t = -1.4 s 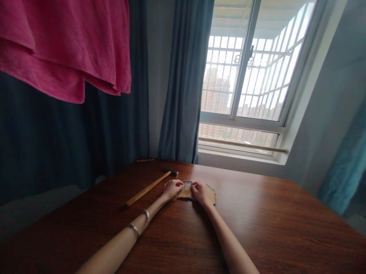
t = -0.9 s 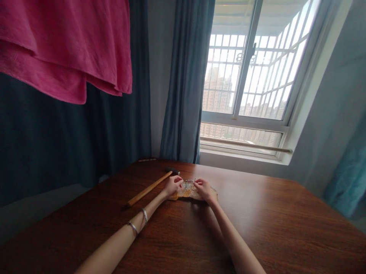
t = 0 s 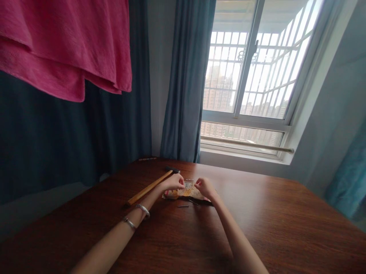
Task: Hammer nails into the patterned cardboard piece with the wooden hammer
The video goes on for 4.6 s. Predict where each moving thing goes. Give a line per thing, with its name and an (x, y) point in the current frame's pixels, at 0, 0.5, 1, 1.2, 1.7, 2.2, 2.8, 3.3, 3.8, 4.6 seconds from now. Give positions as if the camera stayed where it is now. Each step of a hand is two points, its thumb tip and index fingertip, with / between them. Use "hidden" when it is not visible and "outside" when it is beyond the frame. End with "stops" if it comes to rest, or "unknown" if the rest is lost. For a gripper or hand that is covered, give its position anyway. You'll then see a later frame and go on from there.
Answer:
left hand: (184, 189)/(183, 190) (186, 184)/(187, 185) (188, 182)/(187, 185) (186, 185)/(185, 187) (182, 202)/(179, 202) (188, 184)/(189, 184) (188, 181)/(188, 182) (187, 182)/(187, 184) (183, 194)/(181, 195) (188, 184)/(190, 184)
right hand: (194, 187)/(195, 187) (195, 185)/(192, 187) (195, 182)/(194, 184) (193, 187)/(193, 189) (192, 207)/(195, 205) (193, 187)/(190, 186) (194, 185)/(192, 186) (196, 181)/(193, 182) (191, 197)/(194, 196) (193, 187)/(190, 184)

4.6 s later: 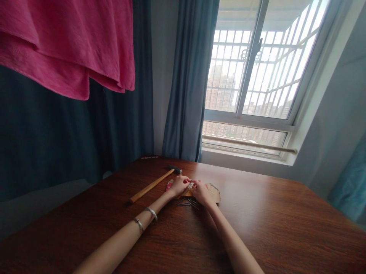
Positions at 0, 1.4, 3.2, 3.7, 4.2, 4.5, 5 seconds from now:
patterned cardboard piece: (192, 193) (192, 193) (192, 189) (192, 189) (218, 193) (233, 212) (228, 210)
left hand: (190, 183)/(191, 183) (175, 208)/(174, 205) unknown
right hand: (195, 186)/(191, 183) (190, 204)/(189, 203) (198, 190)/(202, 180) (199, 188)/(204, 178) (228, 184)/(227, 183) (241, 203)/(239, 200) (235, 203)/(236, 196)

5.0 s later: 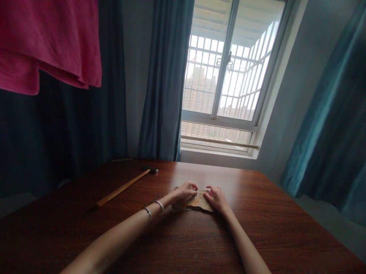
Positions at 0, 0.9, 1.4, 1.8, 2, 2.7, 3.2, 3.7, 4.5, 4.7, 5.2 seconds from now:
metal nail: (135, 232) (135, 232) (135, 232) (135, 232) (135, 232) (135, 232) (171, 204) (195, 186) stops
left hand: (196, 193)/(198, 191) (138, 180)/(139, 178) (155, 194)/(156, 194) (168, 202)/(170, 203) (162, 197)/(162, 201) (130, 227)/(135, 230) (142, 218)/(144, 221) (194, 190)/(194, 191) (195, 193)/(194, 195) (193, 191)/(193, 191) (189, 188)/(192, 186)
right hand: (206, 194)/(207, 188) (211, 190)/(208, 186) (208, 193)/(204, 190) (207, 195)/(203, 193) (207, 196)/(203, 193) (206, 195)/(202, 193) (209, 195)/(205, 192) (207, 192)/(204, 190) (196, 190)/(195, 192) stops

